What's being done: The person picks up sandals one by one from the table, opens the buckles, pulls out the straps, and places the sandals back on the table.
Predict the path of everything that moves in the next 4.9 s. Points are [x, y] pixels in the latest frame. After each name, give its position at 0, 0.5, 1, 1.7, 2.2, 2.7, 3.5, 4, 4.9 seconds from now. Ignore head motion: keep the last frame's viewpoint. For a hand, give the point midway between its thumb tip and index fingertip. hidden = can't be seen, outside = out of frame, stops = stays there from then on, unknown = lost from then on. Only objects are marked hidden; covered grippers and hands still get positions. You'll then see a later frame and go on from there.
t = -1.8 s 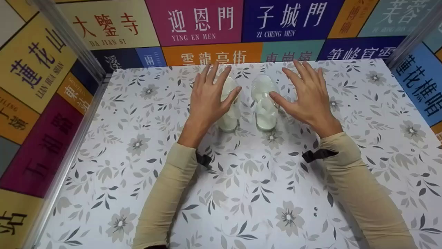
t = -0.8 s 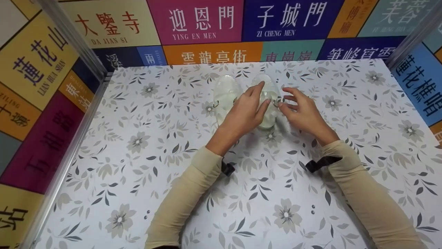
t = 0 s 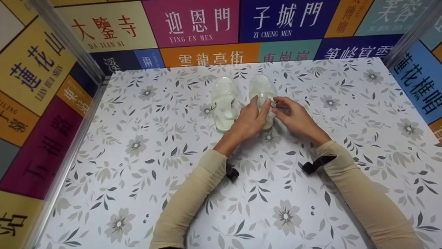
pale green buckled sandal: [263, 100] [264, 99] [263, 101] [261, 117] [259, 124] stops
left hand: [266, 94] [268, 94] [269, 98] [270, 119] [270, 126] [278, 121] [276, 127] stops
right hand: [276, 101] [275, 101] [274, 104] [274, 121] [273, 128] [278, 132] stops

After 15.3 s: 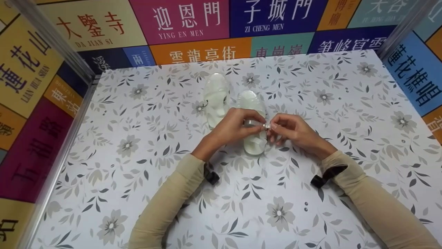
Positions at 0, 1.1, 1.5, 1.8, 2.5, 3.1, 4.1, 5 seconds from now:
left hand: [269, 123] [270, 123] [270, 123] [270, 123] [271, 120] [270, 121] [270, 121] [267, 114]

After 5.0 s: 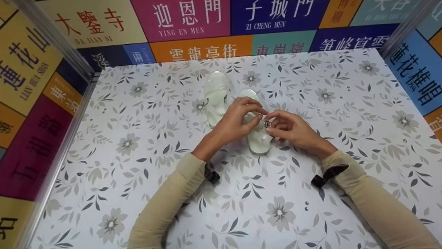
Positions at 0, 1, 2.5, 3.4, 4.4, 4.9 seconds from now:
pale green buckled sandal: [256, 122] [257, 120] [259, 98] [255, 91] stops
left hand: [268, 112] [256, 119] [271, 100] [269, 91] [238, 75] [211, 86]
right hand: [270, 123] [271, 121] [276, 100] [270, 92] [254, 85] [230, 96]

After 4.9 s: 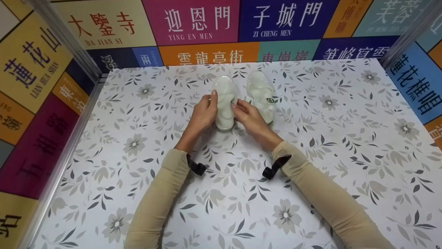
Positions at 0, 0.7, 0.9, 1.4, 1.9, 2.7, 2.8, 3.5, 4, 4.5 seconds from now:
pale green buckled sandal: [225, 103] [232, 108] [235, 113] [242, 124] stops
left hand: [219, 90] [229, 105] [234, 107] [239, 119] [237, 122] [233, 126] stops
right hand: [237, 100] [242, 110] [247, 116] [256, 129] [256, 126] [237, 124] stops

